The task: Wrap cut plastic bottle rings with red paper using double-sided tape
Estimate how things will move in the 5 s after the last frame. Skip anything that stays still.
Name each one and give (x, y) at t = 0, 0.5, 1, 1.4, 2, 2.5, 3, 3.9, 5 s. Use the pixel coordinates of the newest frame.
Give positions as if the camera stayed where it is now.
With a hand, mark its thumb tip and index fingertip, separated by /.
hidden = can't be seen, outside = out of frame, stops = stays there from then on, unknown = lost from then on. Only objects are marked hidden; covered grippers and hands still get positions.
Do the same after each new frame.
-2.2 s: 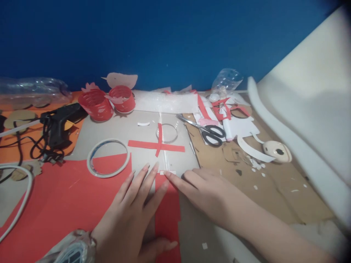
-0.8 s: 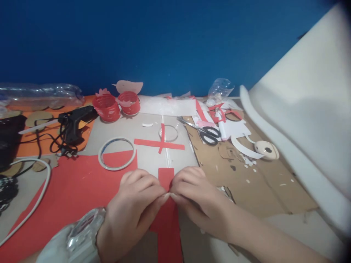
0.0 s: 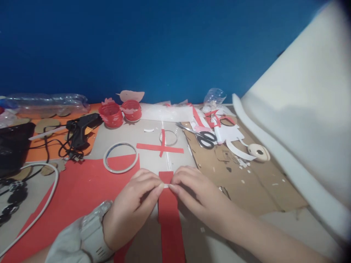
short red paper strip: (167, 192) (167, 192) (167, 192) (167, 192) (167, 192) (167, 192) (167, 192) (185, 184) (183, 190)
long red paper strip: (171, 230) (171, 230) (171, 230) (171, 230) (171, 230) (171, 230) (171, 230) (171, 230) (169, 217)
small white tape piece with backing: (166, 186) (167, 182) (168, 205) hidden hidden hidden (196, 154) (208, 148) (208, 148)
left hand: (161, 183)/(165, 195) (163, 191)/(164, 200) (162, 204)/(164, 217) (162, 204)/(164, 217) (163, 202)/(164, 216) (164, 201)/(166, 215) (154, 184)/(156, 196) (168, 208)/(160, 171) (162, 197)/(167, 180)
right hand: (172, 184)/(176, 194) (178, 184)/(177, 183) (172, 204)/(174, 212) (174, 206)/(173, 213) (176, 204)/(178, 217) (177, 204)/(178, 215) (195, 166)/(191, 163) (188, 171)/(198, 183) (179, 179)/(178, 175)

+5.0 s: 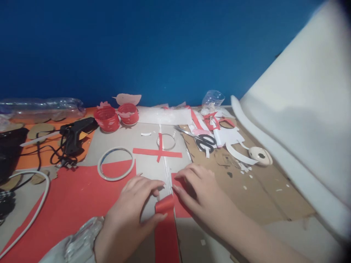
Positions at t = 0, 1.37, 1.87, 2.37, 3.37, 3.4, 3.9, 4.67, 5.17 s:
double-sided tape roll: (116, 164) (153, 203) hidden hidden (146, 193) (145, 193) (146, 195) (146, 192) (142, 191)
left hand: (160, 206)/(165, 187) (139, 213)/(140, 219) unknown
right hand: (178, 186)/(177, 181) (219, 178)/(202, 181) (174, 227)/(161, 197) (172, 213)/(173, 208) (173, 202)/(176, 210) (173, 202)/(175, 210) (170, 202)/(164, 187) (176, 203)/(174, 212) (171, 220)/(169, 232)

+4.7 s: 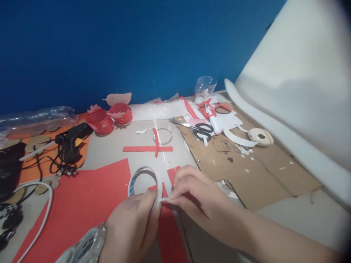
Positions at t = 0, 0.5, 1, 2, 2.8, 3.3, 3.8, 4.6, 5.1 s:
double-sided tape roll: (145, 188) (141, 188) (137, 188) (139, 186) (139, 183) (130, 178) (131, 174) stops
black-handled scissors: (195, 128) (195, 128) (195, 128) (207, 128) (230, 104) (195, 151) (179, 173) stops
left hand: (154, 201)/(158, 208) (151, 204)/(156, 212) (148, 204)/(156, 208) (145, 198)/(154, 203) (147, 198)/(153, 203) (135, 191)/(147, 184) (137, 194)/(140, 175) (141, 191)/(143, 169) (141, 191)/(145, 169)
right hand: (174, 195)/(173, 204) (170, 212)/(169, 224) unknown

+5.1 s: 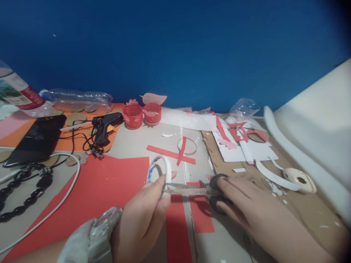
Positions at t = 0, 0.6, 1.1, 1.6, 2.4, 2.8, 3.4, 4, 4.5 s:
double-sided tape roll: (159, 177) (160, 176) (160, 177) (160, 178) (161, 178) (161, 178) (161, 187) (145, 160) (149, 160)
black-handled scissors: (203, 191) (203, 190) (203, 191) (204, 191) (206, 192) (207, 192) (212, 188) (198, 190) (194, 189)
small white tape piece with backing: hidden hidden hidden hidden hidden hidden (176, 169) (164, 176) (159, 177)
left hand: (165, 196)/(170, 174) (164, 201)/(167, 173) (167, 195)/(171, 170) (171, 194)/(182, 171) (171, 195)/(182, 175) (170, 194)/(180, 172) (168, 206)/(178, 201) (152, 171)/(155, 166) (156, 166)/(153, 179)
right hand: (220, 195)/(214, 186) (218, 195)/(213, 184) (220, 196)/(215, 185) (220, 195)/(214, 187) (220, 197)/(222, 198) (222, 200)/(225, 201) (231, 193)/(229, 192) (223, 192)/(223, 197) (218, 189)/(219, 192)

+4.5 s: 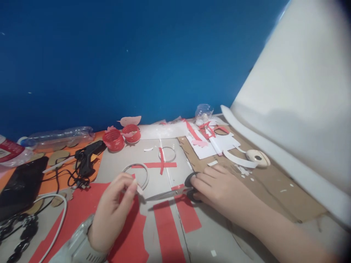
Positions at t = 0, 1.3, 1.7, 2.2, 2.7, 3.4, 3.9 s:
black-handled scissors: (178, 192) (211, 155) stops
small white tape piece with backing: (140, 191) (174, 206) (173, 207) (192, 224) stops
left hand: (135, 181)/(136, 194) (160, 227)/(181, 208) (162, 230)/(181, 209) (174, 260)/(188, 220) outside/(187, 221) outside/(186, 220) outside/(186, 221)
right hand: (193, 185)/(196, 189) (179, 197)/(184, 203) (177, 200)/(185, 208) (193, 212)/(201, 221) (194, 217)/(201, 224) stops

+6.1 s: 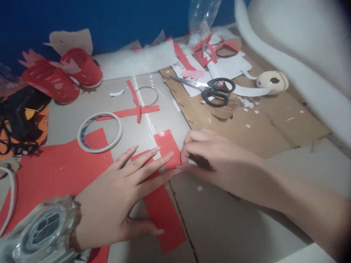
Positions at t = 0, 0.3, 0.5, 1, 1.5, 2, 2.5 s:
left hand: (161, 221)/(177, 169) (160, 221)/(176, 170) (159, 219)/(175, 171) (149, 205)/(167, 170) (143, 176)/(172, 169) (139, 174)/(170, 166) (147, 178)/(170, 165)
right hand: (183, 161)/(190, 168) (184, 163)/(190, 167) (185, 164)/(191, 167) (173, 168)/(185, 162) (202, 142)/(186, 133) (194, 142)/(179, 126) (197, 138)/(179, 126)

